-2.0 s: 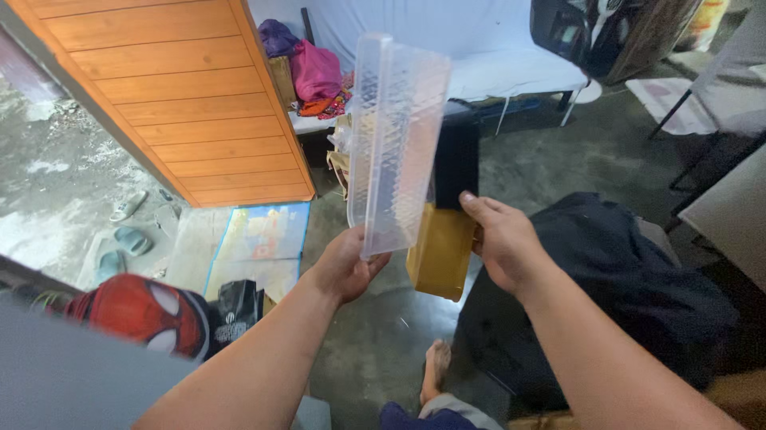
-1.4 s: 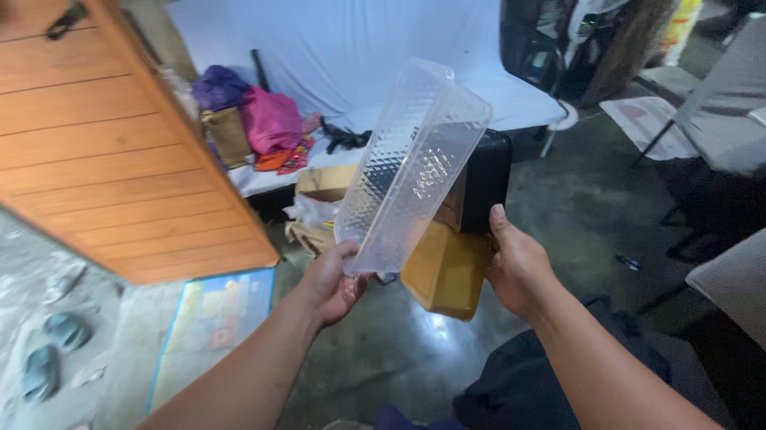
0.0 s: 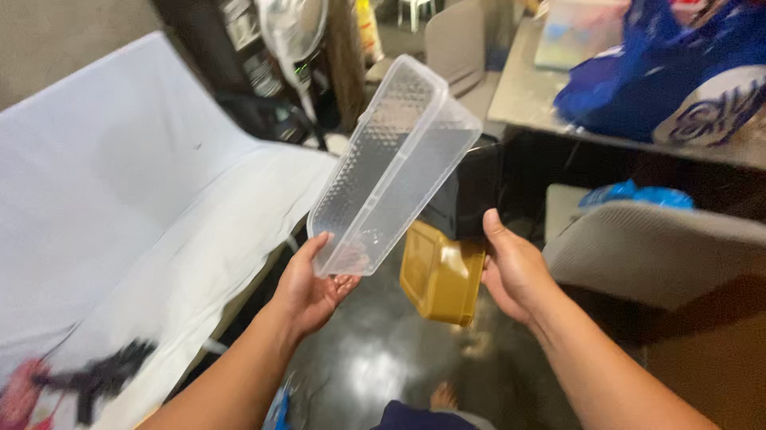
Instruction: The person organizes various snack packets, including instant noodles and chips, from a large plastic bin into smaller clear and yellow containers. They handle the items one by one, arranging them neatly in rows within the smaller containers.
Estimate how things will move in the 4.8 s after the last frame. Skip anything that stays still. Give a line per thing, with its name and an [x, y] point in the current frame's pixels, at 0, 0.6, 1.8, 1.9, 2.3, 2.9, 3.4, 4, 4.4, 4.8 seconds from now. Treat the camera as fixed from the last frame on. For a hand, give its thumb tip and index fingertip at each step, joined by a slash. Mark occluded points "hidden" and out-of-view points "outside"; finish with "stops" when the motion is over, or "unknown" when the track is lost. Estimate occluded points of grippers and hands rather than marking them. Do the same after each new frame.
long clear plastic container: [393, 167] [429, 110] [423, 20] [435, 13] outside [532, 21] [529, 37] [551, 24] outside outside
black plastic container: [469, 191] [523, 135] [557, 84] [550, 104] [562, 116] [543, 119] [536, 124] stops
yellow plastic container: [442, 272] [483, 235] [543, 153] [551, 161] [559, 178] [550, 167] [526, 168] stops
left hand: [325, 235]/[351, 242] [354, 179]/[380, 190] [362, 62]/[379, 73] [373, 54]/[389, 65] [419, 25]/[432, 37] [472, 8]/[481, 24] outside/[497, 19] outside/[520, 9] outside outside
right hand: [493, 215]/[460, 219] [535, 172]/[500, 180] [513, 98]/[525, 110] [521, 100]/[542, 113] [524, 127]/[541, 126] [504, 120]/[544, 99] [547, 80]/[541, 83] [546, 24]/[542, 36] [567, 50]/[588, 44] [556, 49]/[569, 19]

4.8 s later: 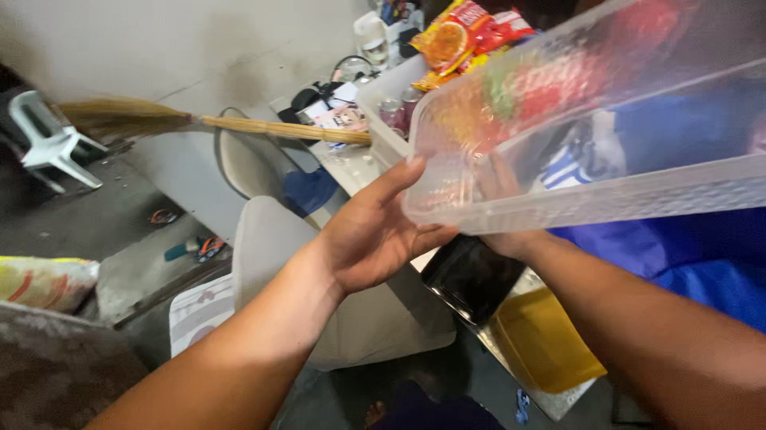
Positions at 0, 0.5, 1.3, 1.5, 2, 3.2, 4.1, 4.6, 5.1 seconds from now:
long clear plastic container: [604, 125] [594, 139] [456, 126] [461, 132] [481, 93] [497, 67] [487, 70] [523, 76] [495, 118]
left hand: [412, 161]/[452, 160] [403, 192]/[418, 174] [335, 100]/[359, 98] [351, 104]/[372, 121] [366, 102]/[388, 105] [439, 58]/[472, 32] [430, 62]/[483, 48] [408, 104]/[427, 95] [400, 127]/[401, 115]
right hand: [469, 220]/[461, 185] [515, 172]/[498, 171] [574, 155]/[537, 143] [581, 144]/[547, 130] [496, 162]/[500, 153] [477, 148]/[490, 128] [486, 141]/[492, 126] [512, 135]/[513, 127] [633, 106]/[586, 112]

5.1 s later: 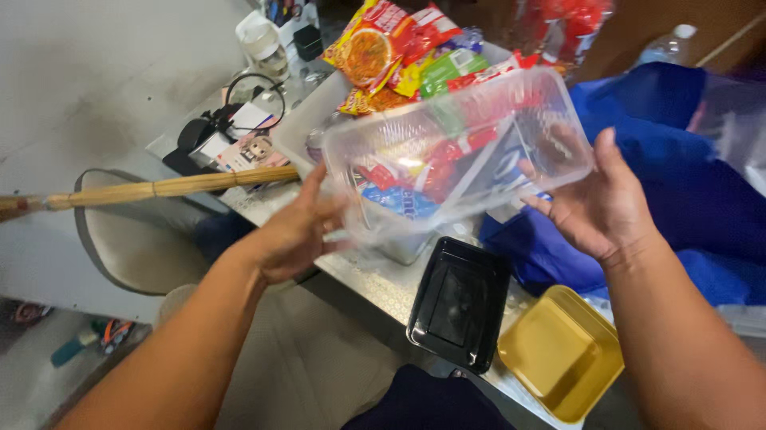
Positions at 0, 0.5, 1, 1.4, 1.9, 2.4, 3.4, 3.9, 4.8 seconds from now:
long clear plastic container: [455, 155] [511, 289] [498, 282] [525, 267] [516, 260] [530, 283] [524, 300] [495, 250] [406, 273]
large translucent plastic bin: [395, 137] [395, 137] [395, 137] [395, 137] [395, 137] [395, 137] [395, 139] [366, 131] [390, 137]
blue shopping bag: [646, 179] [646, 179] [687, 194] [672, 192] [653, 178] [663, 166] [656, 173] stops
left hand: [344, 194]/[332, 160] [411, 292]/[420, 272] [411, 298]/[416, 282] [452, 296]/[444, 278] [463, 290]/[445, 271] [458, 303]/[446, 277] [371, 198]/[360, 189] [282, 125]/[281, 133] [290, 146]/[272, 148]
right hand: [613, 128]/[547, 126] [647, 239]/[589, 232] [635, 268]/[682, 288] [627, 264]/[715, 290] [598, 248]/[612, 231] [621, 248]/[637, 254] [630, 287]/[611, 276] [582, 255]/[579, 244] [488, 250]/[495, 230]

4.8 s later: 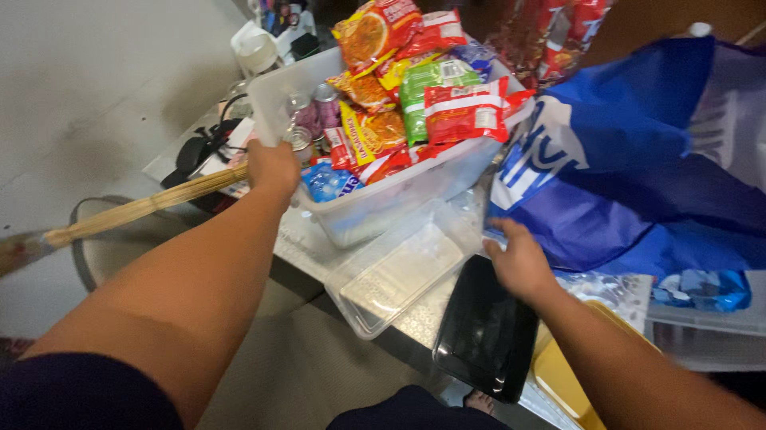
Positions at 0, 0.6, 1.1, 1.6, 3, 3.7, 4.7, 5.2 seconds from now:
long clear plastic container: [405, 269] [405, 269] [407, 274] [439, 265] [464, 273] [463, 261] [435, 267] [435, 267]
black plastic container: [485, 327] [492, 286] [507, 291] [505, 298] [503, 310] stops
large translucent plastic bin: [385, 137] [376, 131] [385, 141] [382, 145] [387, 136] [387, 136] [367, 139] [371, 139]
left hand: [284, 144]/[266, 147] [284, 139]/[278, 122] [296, 158]/[286, 141] [298, 154]/[285, 134] [410, 196]/[419, 176] [467, 315]/[465, 280] [390, 172]/[376, 169] [326, 161]/[324, 161]
right hand: [487, 243]/[494, 222] [473, 306]/[459, 275] [441, 306]/[439, 278] [476, 307]/[470, 270] [606, 305]/[619, 275] [600, 256]/[587, 258] [584, 259]/[585, 243] [486, 114]/[519, 99]

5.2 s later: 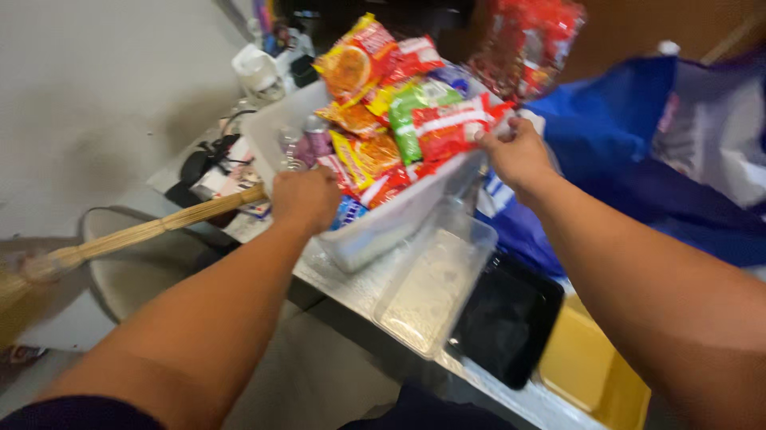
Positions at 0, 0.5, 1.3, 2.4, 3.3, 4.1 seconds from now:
large translucent plastic bin: [373, 161] [376, 161] [392, 164] [392, 161] [405, 155] [399, 160]
red instant noodle packet: [458, 127] [468, 125] [472, 228] [524, 242] [499, 226] [499, 226]
right hand: [481, 138]/[513, 123] [464, 136]/[474, 123] [479, 233]/[482, 212] [524, 224]/[516, 220] [506, 167]/[503, 161] [498, 122]/[504, 114]

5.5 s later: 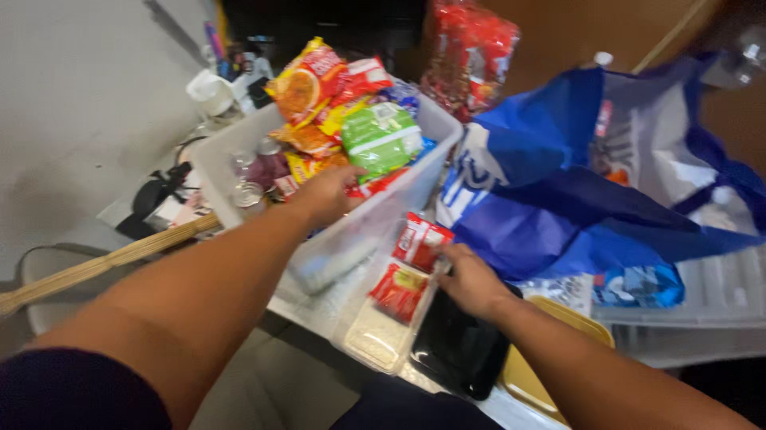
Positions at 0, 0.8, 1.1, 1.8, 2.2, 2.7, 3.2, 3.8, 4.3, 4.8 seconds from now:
red instant noodle packet: [400, 290] [402, 294] [424, 257] [428, 281] [429, 258] [429, 229] stops
red instant noodle packet: [377, 185] [361, 171] [376, 258] [418, 255] [422, 259] [420, 247] [433, 248] [427, 254] [429, 249] [427, 243]
left hand: [365, 202]/[365, 175] [324, 172]/[334, 167] [356, 256]/[362, 256] [416, 271]/[417, 284] [427, 282]/[418, 284] [440, 271]/[426, 263] [437, 242]/[437, 252] [353, 211]/[349, 205] [425, 264]/[428, 237] [439, 276]/[443, 234]
right hand: [441, 281]/[433, 256] [411, 274]/[419, 271] [420, 252]/[428, 252] [429, 254]/[424, 239] [448, 250]/[442, 241] [440, 258]/[436, 237] [449, 223]/[444, 210] [425, 211]/[415, 186] [449, 245]/[443, 243] [452, 234]/[452, 224]

